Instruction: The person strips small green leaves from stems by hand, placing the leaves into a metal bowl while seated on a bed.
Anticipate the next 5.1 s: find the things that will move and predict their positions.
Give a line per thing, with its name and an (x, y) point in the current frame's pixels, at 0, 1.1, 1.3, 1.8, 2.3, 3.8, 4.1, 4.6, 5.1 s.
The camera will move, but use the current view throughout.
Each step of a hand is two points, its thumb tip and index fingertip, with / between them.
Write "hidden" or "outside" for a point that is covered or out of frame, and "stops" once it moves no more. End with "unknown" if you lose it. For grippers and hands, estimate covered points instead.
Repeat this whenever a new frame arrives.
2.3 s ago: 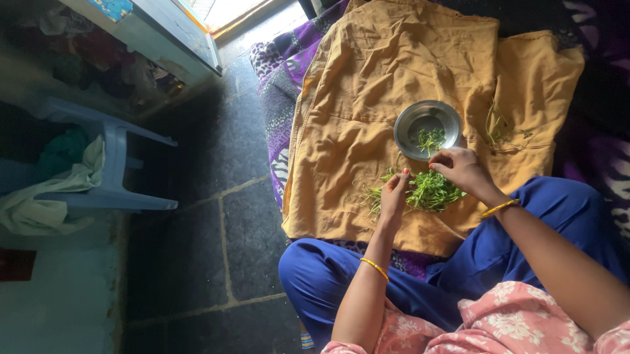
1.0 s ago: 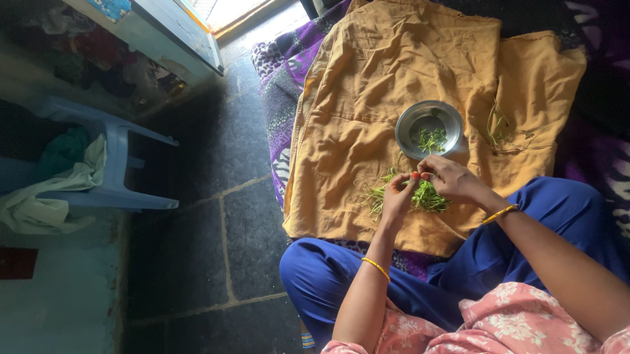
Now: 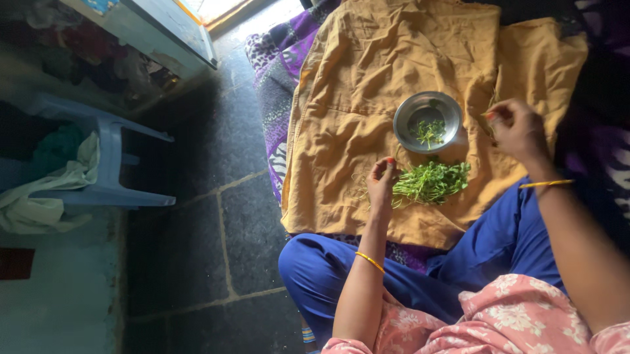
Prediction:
thin green stem with leaves: (393, 162) (404, 170) (407, 171) (416, 169) (422, 165) (404, 169) (416, 154) hidden hidden
leafy green sprig: hidden hidden hidden hidden hidden hidden hidden (466, 132) (479, 118)
left hand: (393, 161)/(395, 160) (400, 166)/(400, 166) (402, 167)/(402, 166) (411, 180)/(410, 164) (420, 175)/(420, 167) (401, 164)/(400, 161) (400, 166)/(397, 158) (441, 216)/(432, 179) (439, 209)/(434, 175)
right hand: (490, 114)/(493, 111) (412, 183)/(420, 174) (416, 181)/(420, 176) (421, 173)/(424, 169) (425, 163)/(426, 161) (419, 178)/(415, 170) (428, 156)/(424, 153) (475, 122)/(469, 119) (493, 114)/(488, 111)

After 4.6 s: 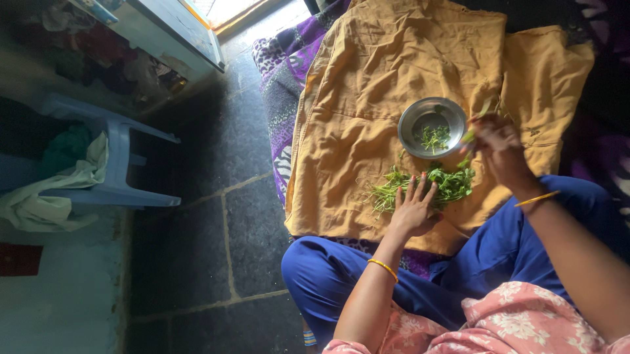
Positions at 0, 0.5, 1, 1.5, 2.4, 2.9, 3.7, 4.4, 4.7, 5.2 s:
leafy green sprig: (470, 136) (483, 122) (424, 164) (417, 171) (387, 161) (397, 163) (383, 162) (368, 164) stops
left hand: (444, 219)/(435, 182) (442, 212)/(437, 178) (421, 171)/(423, 161) (413, 172)/(415, 168) (367, 160)/(369, 157) (387, 162)/(389, 160) (364, 159)/(365, 157) (357, 159)/(359, 159) (361, 159)/(362, 157) (364, 160)/(364, 157)
right hand: (479, 126)/(473, 122) (498, 118)/(492, 115) (427, 174)/(422, 175) (425, 181)/(418, 180) (447, 163)/(442, 158) (436, 161)/(429, 155) (441, 161)/(434, 159) (454, 146)/(448, 145) (464, 139)/(458, 136) (480, 118)/(455, 129)

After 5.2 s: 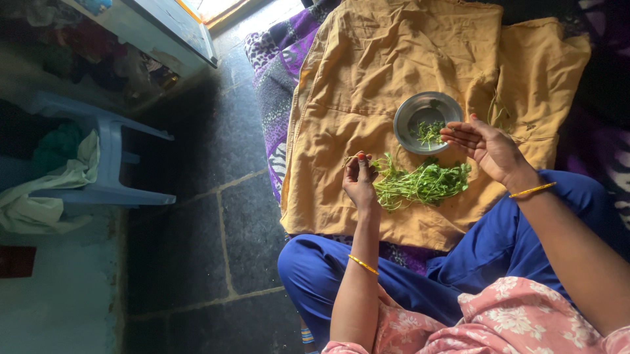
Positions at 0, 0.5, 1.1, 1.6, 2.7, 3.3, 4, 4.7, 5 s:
leafy green sprig: (369, 161) (370, 160) (392, 163) (411, 166) (414, 167) (415, 167) (414, 166) (404, 158) (405, 158)
left hand: (361, 157)/(362, 155) (363, 157)/(363, 154) (384, 158)/(385, 155) (407, 163)/(405, 161) (409, 165)/(408, 162) (412, 164)/(411, 163) (412, 166)/(410, 166) (406, 162)/(405, 163) (406, 162)/(405, 163)
right hand: (477, 115)/(452, 126) (488, 120)/(483, 110) (420, 160)/(416, 148) (417, 174)/(417, 168) (421, 172)/(416, 165) (421, 171)/(419, 166) (425, 172)/(419, 166) (455, 134)/(439, 131) (455, 134)/(442, 127)

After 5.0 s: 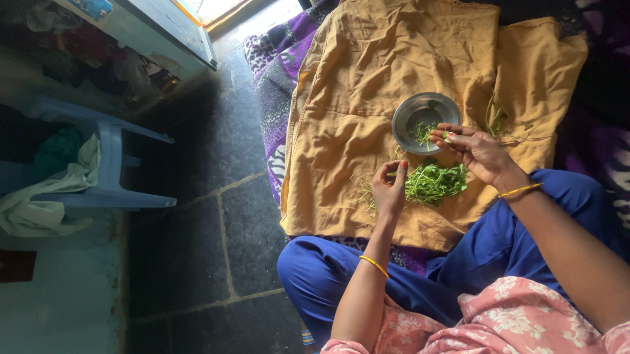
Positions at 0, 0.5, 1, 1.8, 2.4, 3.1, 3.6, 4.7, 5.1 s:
leafy green sprig: (403, 158) (402, 159) (402, 161) (404, 162) (405, 163) (410, 163) (413, 165) (409, 169) (410, 170)
right hand: (453, 134)/(440, 127) (443, 134)/(441, 128) (431, 146)/(431, 127) (414, 163)/(405, 156) (416, 172)/(405, 158) (418, 167)/(409, 148) (416, 173)/(409, 150) (416, 172)/(415, 165) (418, 172)/(415, 166)

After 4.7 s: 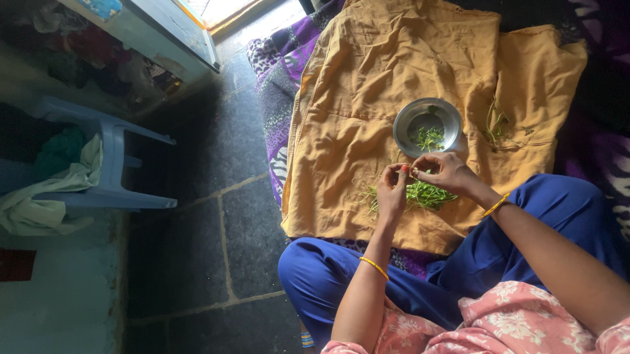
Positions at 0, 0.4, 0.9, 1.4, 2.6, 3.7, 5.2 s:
left hand: (406, 167)/(408, 166) (404, 167)/(406, 168) (405, 168)/(407, 168) (408, 169)/(408, 169) (411, 174)/(408, 171) (411, 179)/(409, 180) (409, 171)/(408, 168)
right hand: (415, 174)/(415, 168) (418, 174)/(415, 168) (428, 158)/(424, 151) (428, 149)/(426, 133) (420, 171)/(412, 162) (419, 181)/(415, 174) (429, 164)/(422, 158)

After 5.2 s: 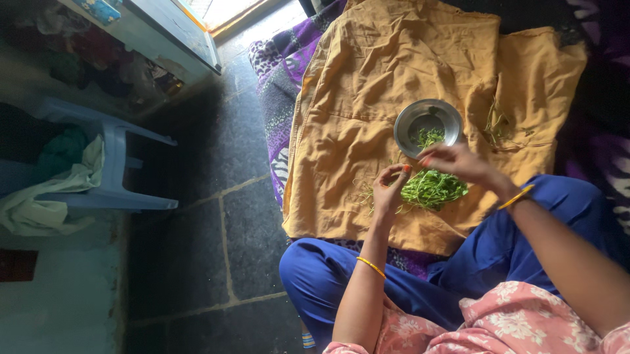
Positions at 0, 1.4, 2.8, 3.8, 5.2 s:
leafy green sprig: (409, 168) (419, 160) (379, 163) (374, 164) (379, 161)
left hand: (408, 171)/(407, 168) (414, 171)/(418, 167) (373, 161)/(376, 161) (368, 163)/(374, 163) (380, 161)/(383, 162)
right hand: (429, 164)/(421, 158) (426, 163)/(420, 162) (429, 167)/(424, 163) (424, 173)/(420, 170) (443, 143)/(439, 137)

